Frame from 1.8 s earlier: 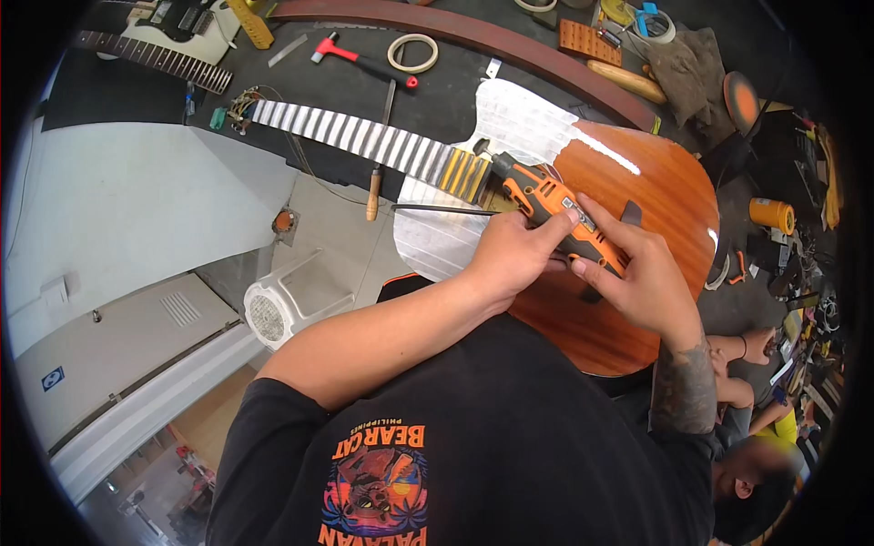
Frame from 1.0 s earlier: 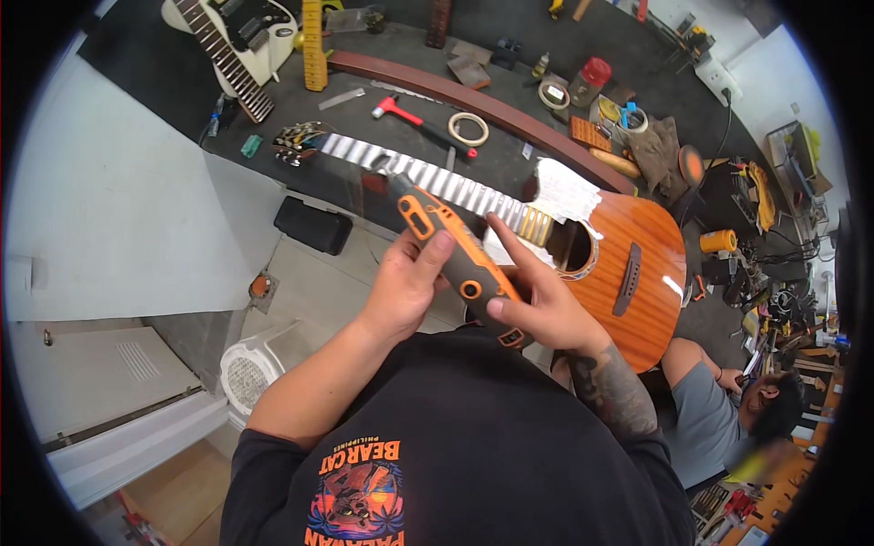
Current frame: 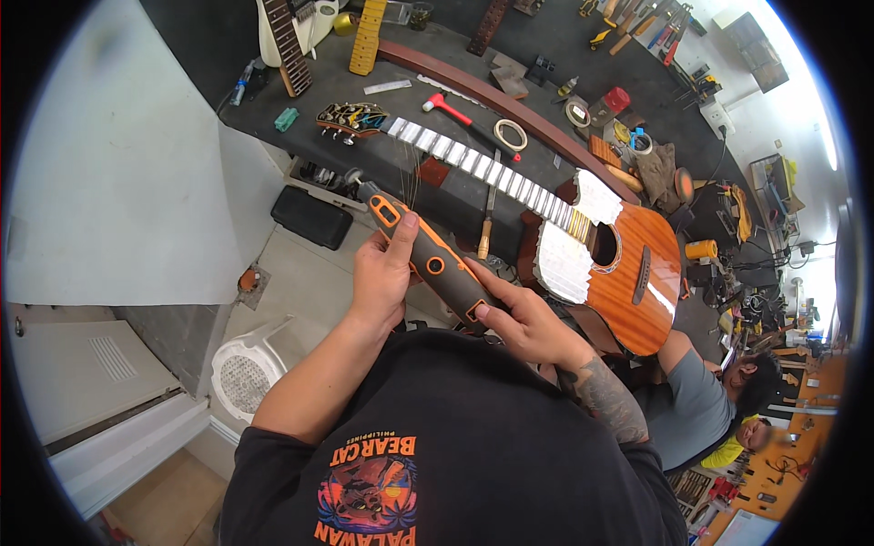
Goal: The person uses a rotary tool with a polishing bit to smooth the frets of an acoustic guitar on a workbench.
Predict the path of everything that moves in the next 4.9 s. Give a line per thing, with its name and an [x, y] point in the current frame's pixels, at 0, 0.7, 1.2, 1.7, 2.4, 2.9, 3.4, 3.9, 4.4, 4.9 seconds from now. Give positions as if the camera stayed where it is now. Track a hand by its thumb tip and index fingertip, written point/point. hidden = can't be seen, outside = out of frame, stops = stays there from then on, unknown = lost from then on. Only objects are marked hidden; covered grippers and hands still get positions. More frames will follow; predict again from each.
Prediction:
orange and grey rotary tool: [429, 254] [468, 243] [490, 209] [452, 187] [460, 177] [468, 178] stops
left hand: [404, 211]/[418, 229] [457, 209]/[460, 226] [481, 179]/[479, 195] [440, 155]/[442, 170] [452, 151]/[451, 160] [458, 150]/[457, 160] [463, 150]/[456, 156] [432, 134]/[460, 150] stops
right hand: [480, 310]/[468, 259] [508, 304]/[508, 248] [539, 265]/[527, 219] [494, 237]/[490, 197] [494, 224]/[493, 185] [503, 233]/[500, 189] [500, 235]/[502, 190] [504, 230]/[506, 189] [510, 227]/[507, 187] [523, 214]/[508, 188]

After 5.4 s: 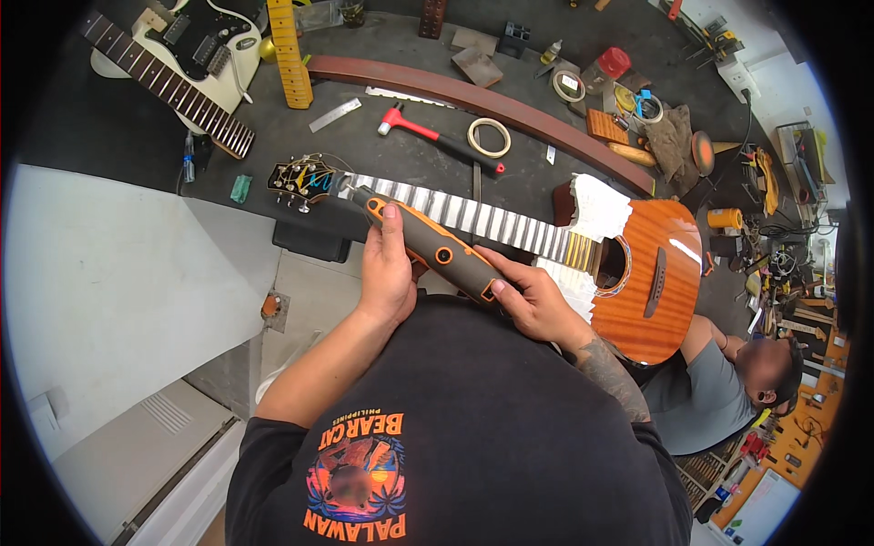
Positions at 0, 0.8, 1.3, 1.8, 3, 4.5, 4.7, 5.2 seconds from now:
orange and grey rotary tool: [434, 246] [431, 250] [428, 250] [425, 248] [432, 242] [436, 244] [438, 234] [433, 226]
left hand: [381, 205]/[414, 211] [381, 214]/[410, 219] [377, 216]/[405, 216] [375, 217]/[398, 216] [394, 219]/[407, 217] [397, 216]/[412, 218] [401, 209]/[416, 213] [393, 202]/[418, 205]
right hand: [492, 285]/[477, 247] [484, 308]/[474, 258] [485, 300]/[471, 251] [480, 300]/[466, 246] [477, 288]/[466, 230] [470, 293]/[468, 233] [473, 279]/[464, 224] [471, 265]/[460, 210]

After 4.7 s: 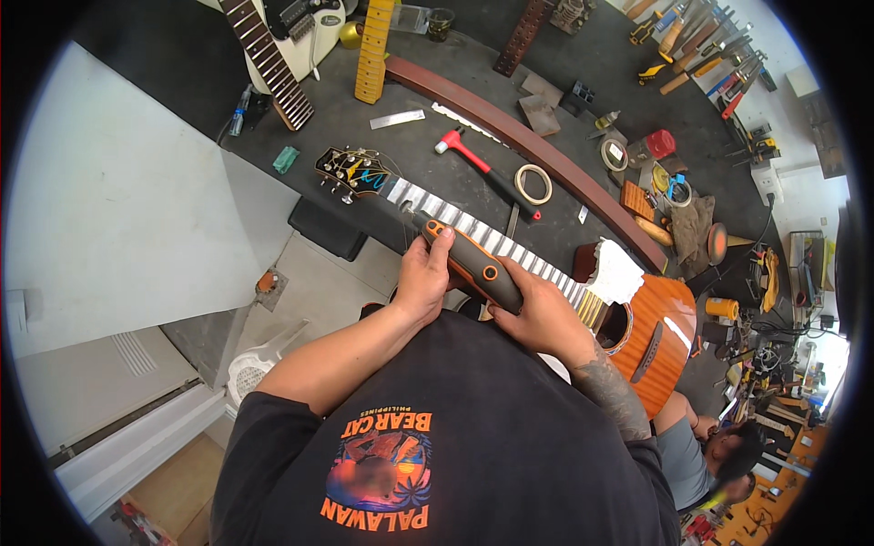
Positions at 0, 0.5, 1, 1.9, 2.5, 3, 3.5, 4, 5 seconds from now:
orange and grey rotary tool: [472, 261] [470, 252] [473, 236] [466, 239] [468, 238] [469, 231] [470, 229] [474, 227] [483, 249]
left hand: [444, 228]/[454, 235] [439, 219]/[459, 228] [455, 213]/[462, 221] [449, 219]/[451, 229] [449, 218]/[452, 229] [455, 209]/[452, 228] [455, 207]/[454, 227] [458, 203]/[460, 221] [472, 231]/[469, 241]
right hand: [496, 310]/[500, 257] [496, 296]/[499, 244] [505, 274]/[499, 226] [497, 275]/[493, 232] [499, 273]/[493, 230] [501, 265]/[495, 222] [504, 265]/[497, 223] [502, 259]/[496, 219] [515, 284]/[507, 239]

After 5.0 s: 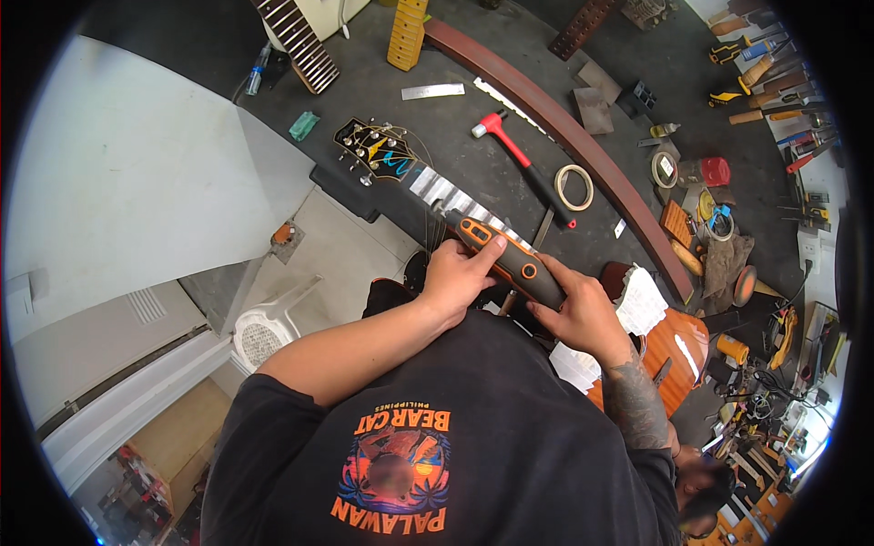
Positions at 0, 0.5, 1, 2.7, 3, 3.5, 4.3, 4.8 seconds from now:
orange and grey rotary tool: [509, 259] [511, 265] [513, 261] [519, 249] [521, 247] [525, 244] [520, 281] [523, 283]
left hand: [500, 238]/[495, 244] [500, 240]/[498, 249] [503, 238]/[500, 246] [510, 224]/[508, 234] [511, 222]/[509, 232] [517, 218]/[512, 229] [510, 255]/[512, 261] [514, 258]/[515, 263]
right hand: [536, 306]/[537, 255] [537, 309]/[539, 258] [539, 308]/[540, 256] [546, 295]/[546, 248] [547, 295]/[548, 247] [548, 293]/[549, 245] [545, 326]/[550, 274] [549, 329]/[555, 276]

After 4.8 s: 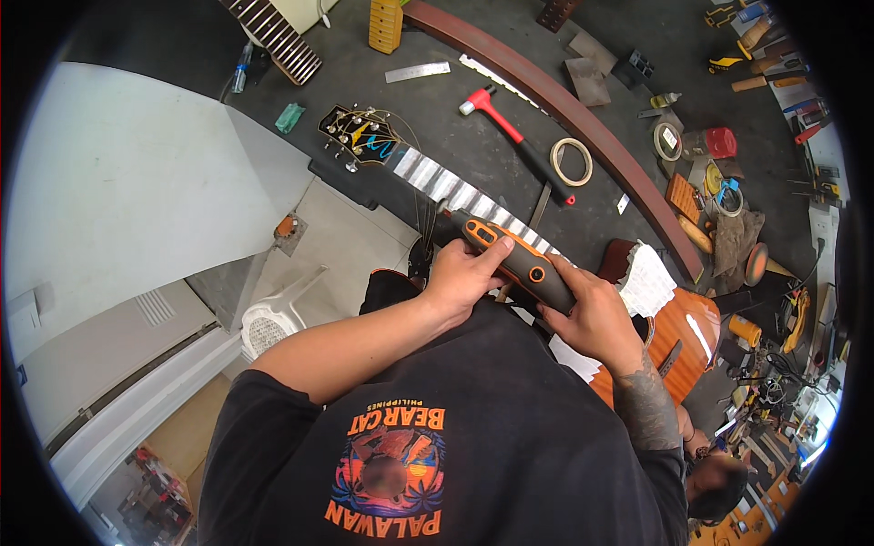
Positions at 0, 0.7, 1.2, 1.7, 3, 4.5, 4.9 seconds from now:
orange and grey rotary tool: [518, 263] [520, 258] [524, 250] [529, 244] [529, 268] [533, 276] [537, 269]
left hand: [507, 238]/[509, 243] [509, 231]/[514, 238] [513, 225]/[516, 231] [517, 218]/[517, 227] [519, 241]/[522, 245] [522, 250]/[523, 253] [525, 241]/[528, 248]
right hand: [547, 311]/[552, 255] [550, 305]/[555, 249] [552, 300]/[556, 245] [556, 294]/[559, 240] [557, 315]/[563, 260] [560, 324]/[564, 269] [563, 319]/[570, 263]

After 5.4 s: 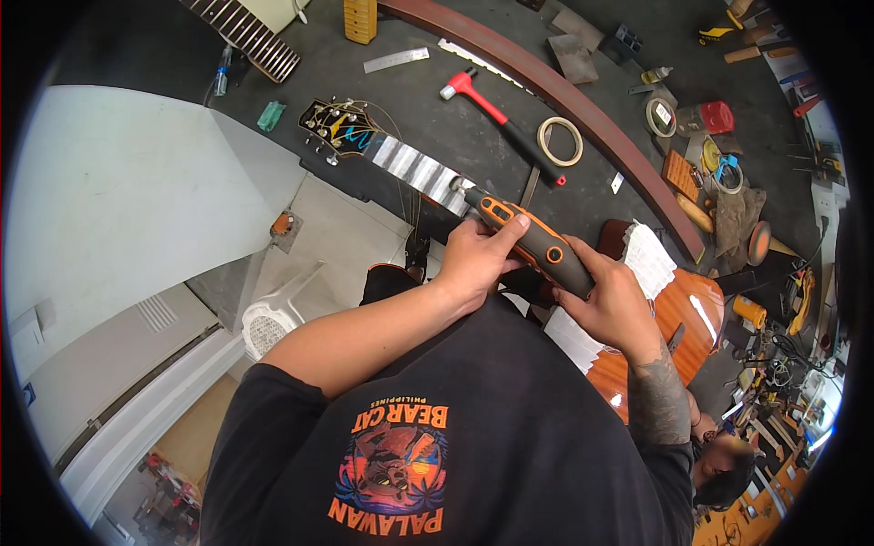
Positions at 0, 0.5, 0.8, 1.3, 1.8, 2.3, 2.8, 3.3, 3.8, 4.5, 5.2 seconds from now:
orange and grey rotary tool: [534, 244] [539, 239] [542, 244] [539, 277] [535, 279] [534, 276] [539, 269] [545, 262] [550, 255] [554, 248] [553, 287]
left hand: [522, 216]/[521, 223] [525, 209]/[523, 216] [532, 218]/[527, 222] [530, 255]/[532, 253] [522, 256]/[530, 253] [523, 254]/[528, 251] [529, 247]/[531, 247] [533, 237]/[534, 238] [539, 231]/[537, 231] [544, 222]/[538, 227] [544, 264]/[547, 264]
right hand: [562, 295]/[565, 239] [566, 286]/[567, 233] [568, 294]/[573, 240] [555, 322]/[561, 263] unknown

